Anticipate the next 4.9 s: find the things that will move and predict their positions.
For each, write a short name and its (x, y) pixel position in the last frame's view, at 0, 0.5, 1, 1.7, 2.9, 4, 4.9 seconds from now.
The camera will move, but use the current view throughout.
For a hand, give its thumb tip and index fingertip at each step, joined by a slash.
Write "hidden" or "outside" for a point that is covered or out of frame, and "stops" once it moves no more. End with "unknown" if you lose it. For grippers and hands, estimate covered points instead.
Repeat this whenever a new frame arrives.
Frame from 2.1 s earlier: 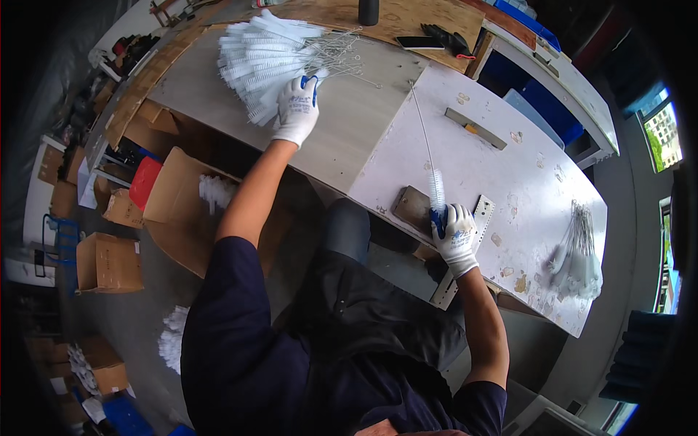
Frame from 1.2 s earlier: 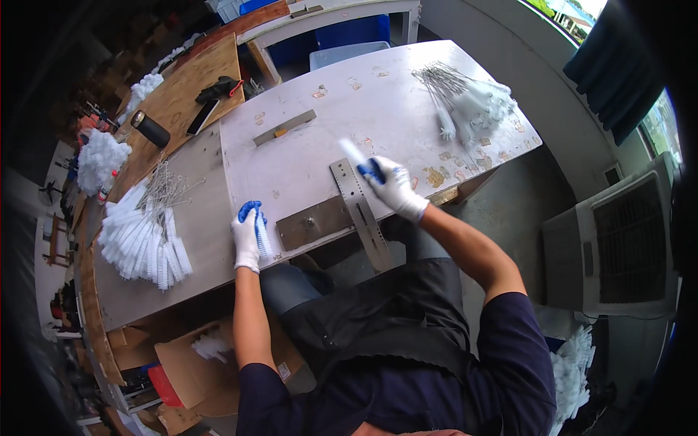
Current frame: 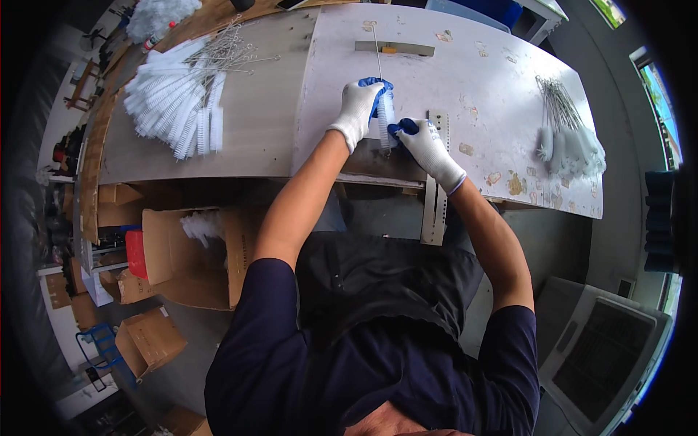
white bristle brush with wire handle: (385, 107) (385, 114) (388, 116) (417, 116) (379, 172) (388, 125) (375, 127)
left hand: (384, 83)/(389, 85) (384, 91)/(391, 92) (389, 91)/(390, 93) (407, 97)/(412, 94) (363, 183)/(362, 197) (388, 104)/(398, 106) (194, 82)/(194, 65)
right hand: (396, 129)/(399, 132) (393, 132)/(400, 134) (402, 156)/(398, 133) (390, 159)/(394, 153) (401, 171)/(407, 156) (386, 172)/(394, 164) (391, 164)/(396, 144)

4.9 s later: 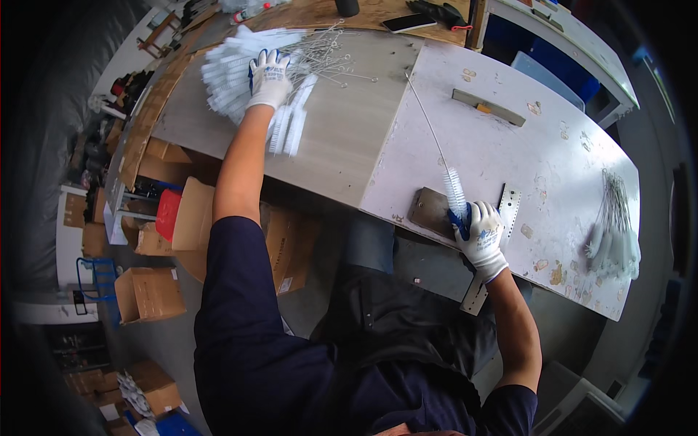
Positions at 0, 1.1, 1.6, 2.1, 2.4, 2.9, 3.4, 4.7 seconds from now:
white bristle brush with wire handle: (453, 184) (603, 238) hidden hidden hidden hidden hidden hidden
white bristle brush with wire handle: hidden (404, 182) (437, 166) (467, 164) (468, 166) (467, 173) (470, 170) (472, 276)
left hand: (282, 74)/(286, 56) (412, 154)/(422, 149) (439, 136)/(447, 131) (473, 140)/(481, 137) (475, 141)/(482, 138) (472, 147)/(481, 144) (474, 151)/(483, 148) (472, 248)/(483, 255)
right hand: (456, 225)/(468, 208) (592, 251)/(607, 250) (473, 201)/(480, 203) (462, 185)/(466, 196) (464, 184)/(468, 194) (463, 197)/(469, 199) (465, 224)/(457, 201) (456, 219)/(460, 222)

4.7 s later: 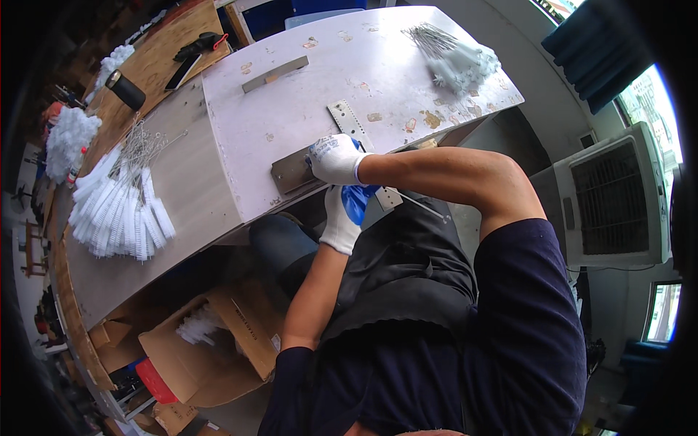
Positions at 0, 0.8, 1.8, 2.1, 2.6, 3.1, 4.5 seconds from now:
white bristle brush with wire handle: (369, 185) (310, 188) (305, 138) (293, 144) (295, 144) (293, 140) (416, 72)
left hand: (344, 167)/(359, 164) (298, 199)/(305, 206) (295, 111)/(304, 109) (277, 117)/(283, 116) (134, 198)/(126, 194) (134, 207)/(128, 202) (210, 172)/(210, 164)
right hand: (316, 163)/(322, 163) (333, 176)/(329, 157) (319, 179)/(323, 167) (313, 170)/(322, 159) (321, 170)/(321, 152) (314, 164)/(321, 152) (424, 92)/(432, 88)

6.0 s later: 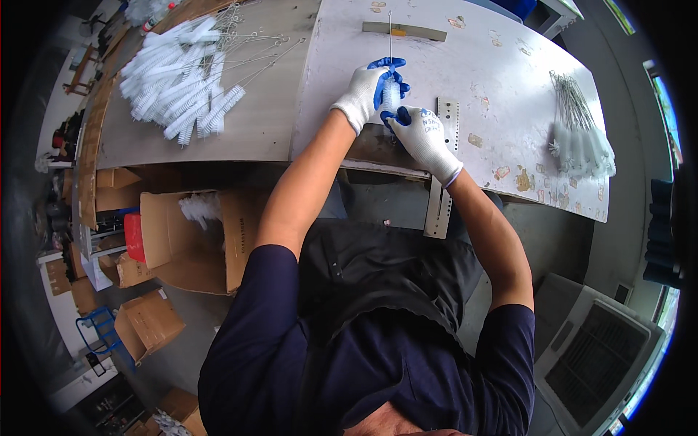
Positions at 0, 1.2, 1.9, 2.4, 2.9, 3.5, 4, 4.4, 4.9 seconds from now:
white bristle brush with wire handle: (390, 94) (391, 92) (431, 148) (420, 191) (377, 164) (345, 140) (352, 143) (360, 132) (399, 118)
left hand: (391, 67)/(403, 62) (391, 73)/(404, 68) (369, 147)/(369, 133) (414, 170)/(427, 177) (362, 175)/(362, 192) (319, 141)/(325, 128) (334, 150)/(345, 145) (340, 103)/(342, 94) (400, 87)/(409, 86)
right hand: (385, 117)/(398, 124) (401, 145)/(394, 130) (399, 154)/(402, 146) (394, 144)/(401, 148) (399, 161)/(406, 144) (383, 154)/(397, 145) (389, 155)/(402, 145) stops

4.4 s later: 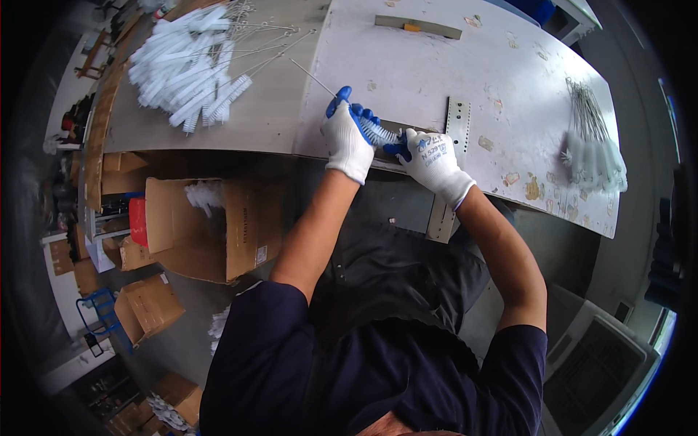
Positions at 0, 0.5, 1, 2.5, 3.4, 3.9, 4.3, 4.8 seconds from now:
white bristle brush with wire handle: (369, 129) (409, 116) (389, 101) hidden hidden hidden hidden hidden
white bristle brush with wire handle: (239, 86) (239, 86) (235, 90) (366, 86) (401, 93) (402, 99) (405, 91) (440, 104)
left hand: (349, 97)/(352, 88) (412, 84)/(421, 84) (261, 84)/(255, 72) (361, 48)/(372, 43) (401, 64)/(414, 67) (406, 72)/(418, 74) (409, 77)/(418, 78) (437, 91)/(443, 94)
right hand: (399, 154)/(412, 143) (397, 151)/(413, 145) (396, 143)/(408, 132) (423, 118)/(429, 116) (406, 105)/(408, 108) (418, 123)/(418, 113) (411, 143)/(398, 120) (407, 141)/(410, 134)

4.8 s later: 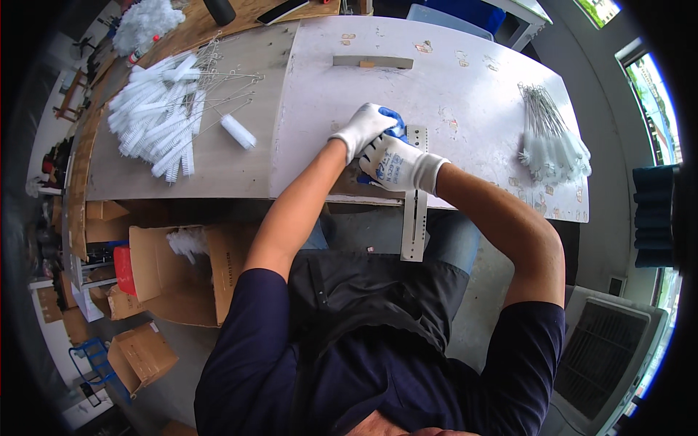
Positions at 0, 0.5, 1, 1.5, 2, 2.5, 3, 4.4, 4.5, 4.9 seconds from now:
white bristle brush with wire handle: (397, 133) (403, 205) (360, 198) (355, 196) (328, 192) (325, 183) (345, 159) (359, 129) (371, 123) (517, 133)
white bristle brush with wire handle: (236, 130) (236, 130) (236, 130) (236, 130) (205, 128) stops
left hand: (394, 120)/(399, 122) (376, 208)/(386, 214) (354, 204)/(357, 211) (337, 206)/(343, 219) (220, 155)/(216, 143) (298, 193)/(306, 183) (336, 112)/(344, 106) (192, 118)/(193, 97) (216, 110)/(214, 93) (300, 129)/(307, 120)
right hand: (371, 172)/(373, 165) (372, 178)/(379, 179) (366, 179)/(377, 182) (374, 196)/(382, 172) (366, 189)/(377, 176) (367, 185)/(378, 173) (368, 193)/(379, 180) (366, 170)/(374, 155) (375, 163)/(383, 153) (512, 161)/(519, 162)

